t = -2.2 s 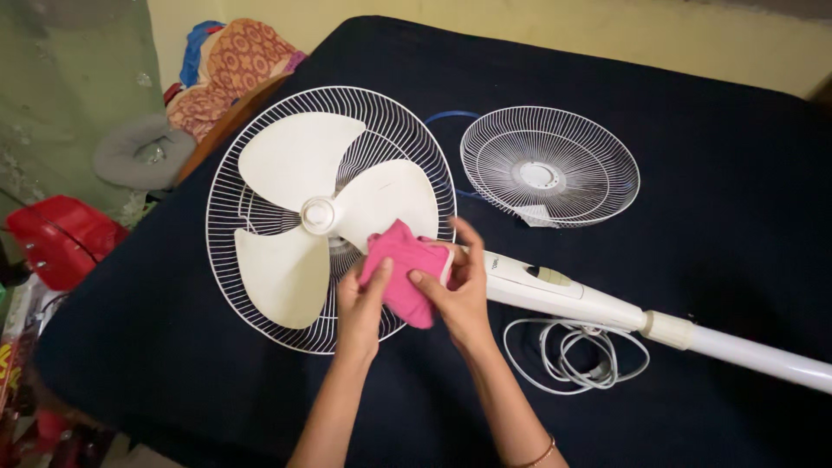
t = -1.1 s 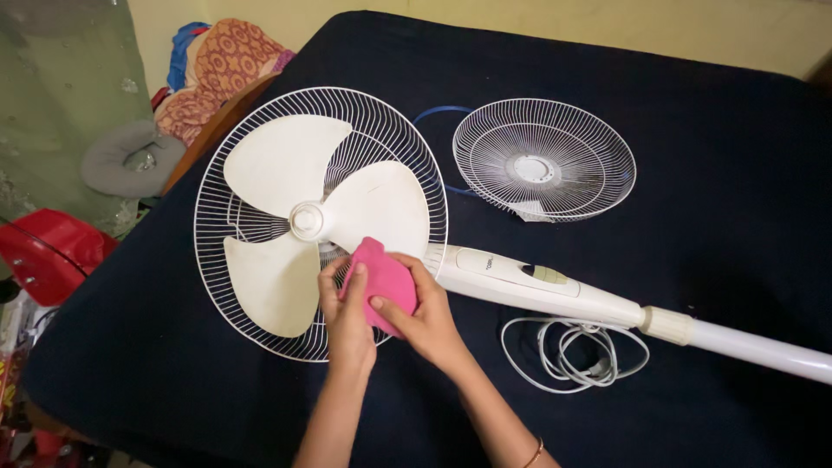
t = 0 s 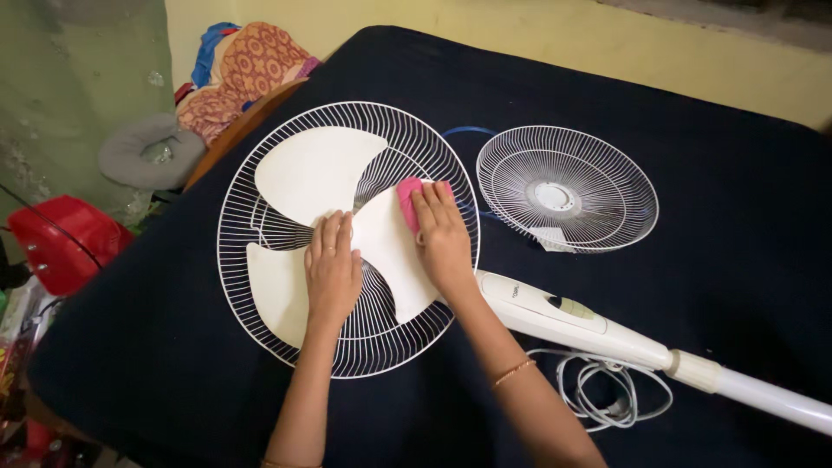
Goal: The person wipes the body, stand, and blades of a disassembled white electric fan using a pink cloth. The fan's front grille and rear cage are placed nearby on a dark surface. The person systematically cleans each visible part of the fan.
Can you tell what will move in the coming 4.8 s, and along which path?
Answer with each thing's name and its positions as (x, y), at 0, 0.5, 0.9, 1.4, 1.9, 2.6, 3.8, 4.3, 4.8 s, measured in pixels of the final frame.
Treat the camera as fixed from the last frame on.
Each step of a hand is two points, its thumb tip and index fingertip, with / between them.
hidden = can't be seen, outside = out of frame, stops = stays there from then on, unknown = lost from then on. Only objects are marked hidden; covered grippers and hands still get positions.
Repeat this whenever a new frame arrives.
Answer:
pink cloth: (419, 200) (397, 197) (366, 222) (374, 251) (405, 267) (411, 174) (376, 196) (379, 231) (386, 226)
left hand: (356, 251)/(345, 214) (352, 251)/(341, 215) (348, 254)/(337, 215) (346, 256)/(340, 216) (354, 252)/(342, 215) (349, 217)/(334, 208) (353, 225)/(356, 192) (347, 223)/(342, 190) (351, 203)/(351, 159)
right hand: (426, 223)/(418, 184) (403, 228)/(392, 185) (365, 254)/(356, 213) (379, 275)/(360, 250) (411, 286)/(389, 272) (421, 188)/(405, 157) (385, 214)/(369, 187) (383, 243)/(371, 230) (392, 244)/(379, 223)

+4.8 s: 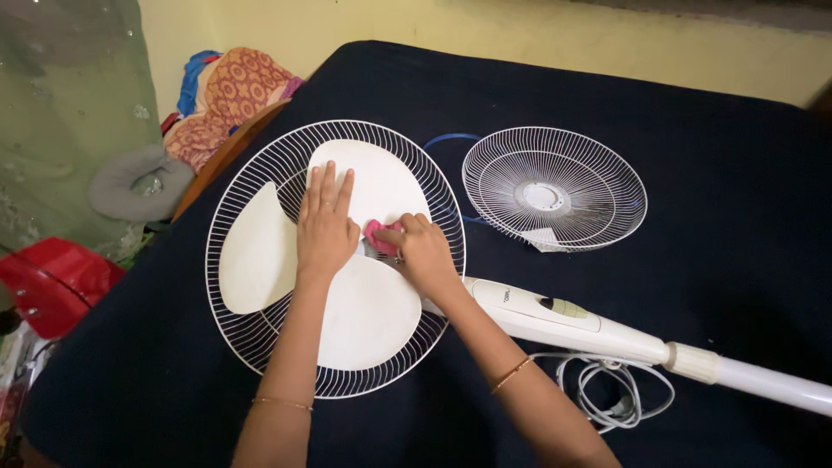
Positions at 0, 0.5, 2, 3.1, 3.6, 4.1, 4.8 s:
pink cloth: (382, 237) (371, 190) (355, 172) (401, 206) (386, 210) (382, 198) (360, 256)
left hand: (347, 216)/(345, 173) (348, 212)/(344, 166) (342, 218)/(322, 166) (333, 223)/(313, 181) (329, 224)/(320, 189) (329, 217)/(337, 201) (329, 224)/(330, 205)
right hand: (390, 254)/(375, 234) (377, 222)/(360, 180) (367, 198)/(352, 166) (417, 233)/(403, 196) (396, 229)/(383, 200) (387, 224)/(379, 193) (372, 283)/(356, 250)

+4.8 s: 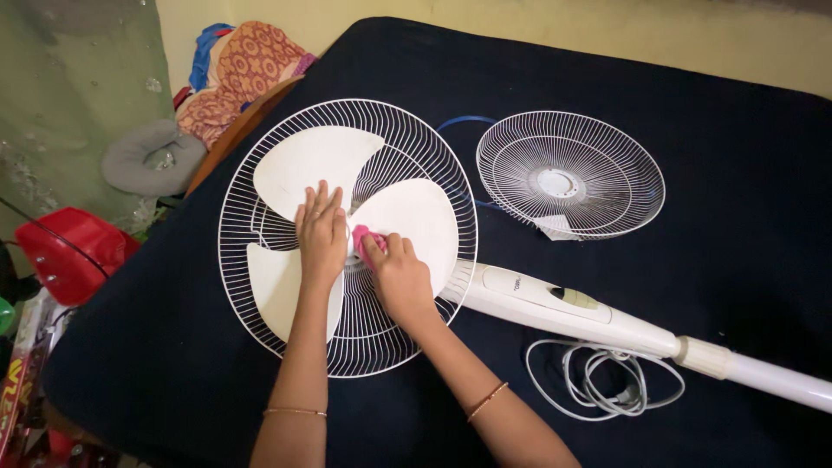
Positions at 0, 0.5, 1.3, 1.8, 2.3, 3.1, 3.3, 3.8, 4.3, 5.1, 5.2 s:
pink cloth: (369, 243) (372, 247) (395, 207) (385, 198) (360, 144) (353, 172) (355, 197) (410, 154) (408, 178) (413, 241) (410, 231)
left hand: (339, 211)/(340, 191) (335, 215)/(332, 189) (346, 212)/(337, 167) (343, 209)/(338, 174) (341, 211)/(327, 178) (337, 208)/(322, 180) (339, 211)/(327, 183) (337, 211)/(322, 183) (334, 210)/(327, 181) (331, 212)/(312, 177) (333, 213)/(316, 178)
right hand: (381, 269)/(366, 237) (384, 263)/(367, 240) (409, 228)/(390, 196) (388, 220)/(380, 188) (376, 157)/(358, 134) (364, 192)/(347, 162) (369, 218)/(347, 190) (424, 168)/(412, 147) (425, 197)/(413, 170) (424, 254)/(409, 236) (418, 244)/(411, 225)

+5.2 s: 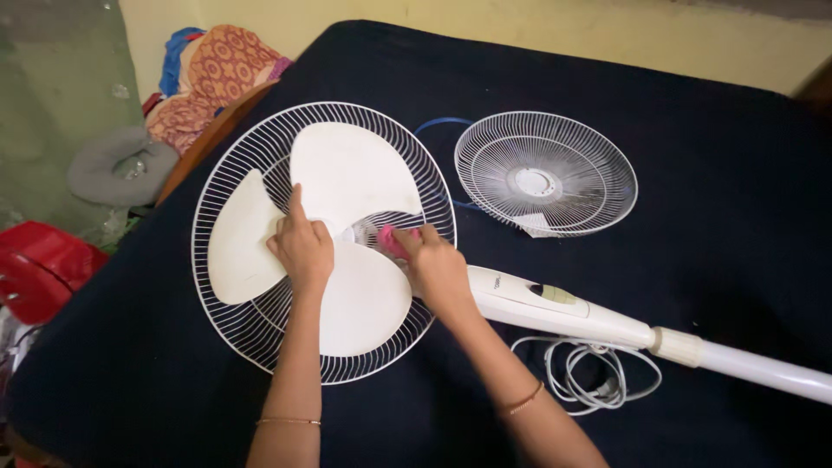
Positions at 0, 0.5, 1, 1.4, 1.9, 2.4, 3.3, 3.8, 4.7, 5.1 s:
pink cloth: (394, 239) (374, 241) (437, 292) (453, 183) (419, 155) (423, 196) (382, 265) (385, 303) (369, 293) (471, 331)
left hand: (314, 223)/(296, 187) (321, 227)/(307, 191) (325, 229)/(312, 192) (323, 221)/(311, 184) (317, 221)/(295, 192) (318, 222)/(302, 190) (353, 276)/(308, 248) (366, 314)/(354, 261) (382, 355)/(358, 307) (393, 372)/(390, 359)
right hand: (402, 252)/(394, 233) (379, 253)/(376, 248) (435, 293)/(437, 276) (448, 217)/(448, 210) (424, 176)/(414, 161) (437, 215)/(419, 204) (396, 284)/(381, 264) (395, 313)/(389, 312) (392, 313)/(373, 295) (494, 341)/(487, 327)

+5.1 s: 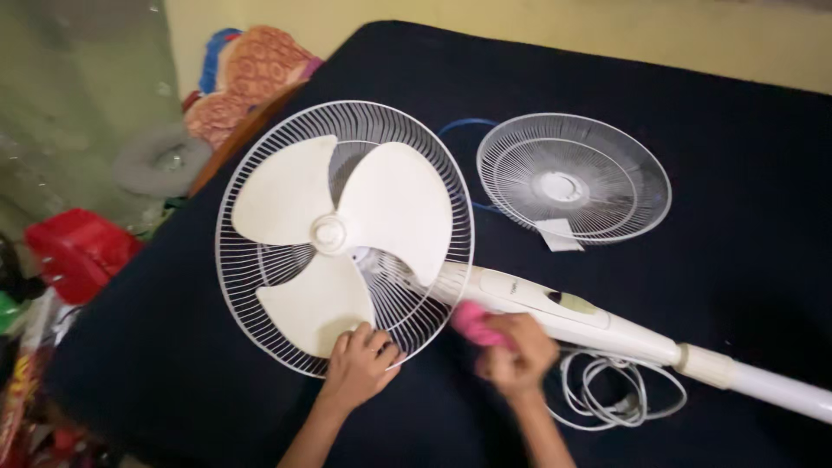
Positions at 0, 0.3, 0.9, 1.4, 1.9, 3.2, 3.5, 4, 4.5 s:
pink cloth: (477, 325) (657, 403) (652, 347) (650, 337) (457, 295) (386, 325) (385, 325) (382, 323) (375, 301)
white pedestal fan: (376, 247) (365, 255) (356, 259) (367, 262) (365, 274) (372, 273) stops
left hand: (398, 360)/(395, 347) (405, 359)/(393, 355) (415, 352)/(407, 355) (434, 355)/(425, 354) (398, 391)/(402, 375) (317, 337)/(295, 308) (315, 337)/(293, 308) (322, 336)/(300, 307) (332, 345)/(321, 312)
right hand: (499, 337)/(493, 322) (695, 396)/(716, 405) (682, 306)/(673, 308) (648, 304)/(654, 321) (432, 303)/(458, 262) (389, 349)/(381, 320) (388, 349)/(380, 320) (391, 344)/(382, 315) (382, 320)/(385, 281)

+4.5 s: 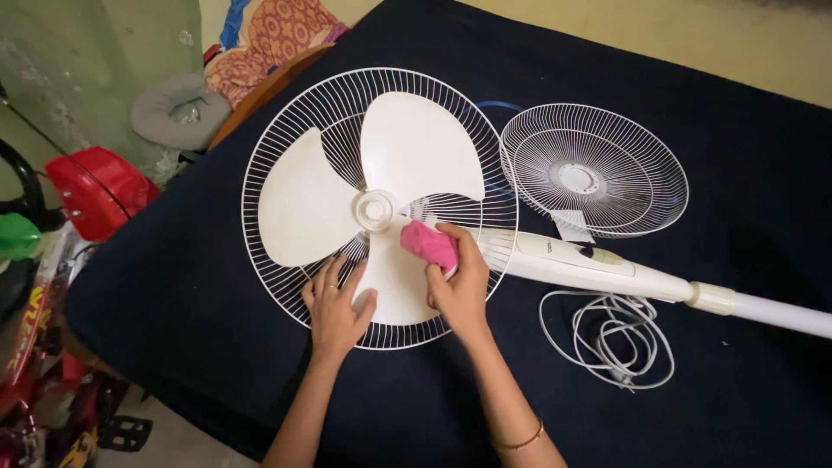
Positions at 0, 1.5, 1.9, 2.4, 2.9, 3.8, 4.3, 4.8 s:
pink cloth: (429, 246) (454, 248) (371, 298) (342, 336) (389, 305) (401, 296) (341, 286) (270, 226)
left hand: (372, 293)/(363, 262) (377, 307)/(389, 278) (376, 319)/(377, 297) (369, 315)/(367, 310) (370, 308)/(365, 312) (391, 300)/(387, 291) (328, 286)/(337, 275) (271, 240)/(253, 214)
right hand: (434, 264)/(440, 228) (458, 266)/(442, 249) (381, 314)/(364, 289) (358, 349)/(339, 329) (395, 315)/(387, 280) (417, 275)/(406, 277) (366, 243)/(385, 209) (366, 215)/(362, 182)

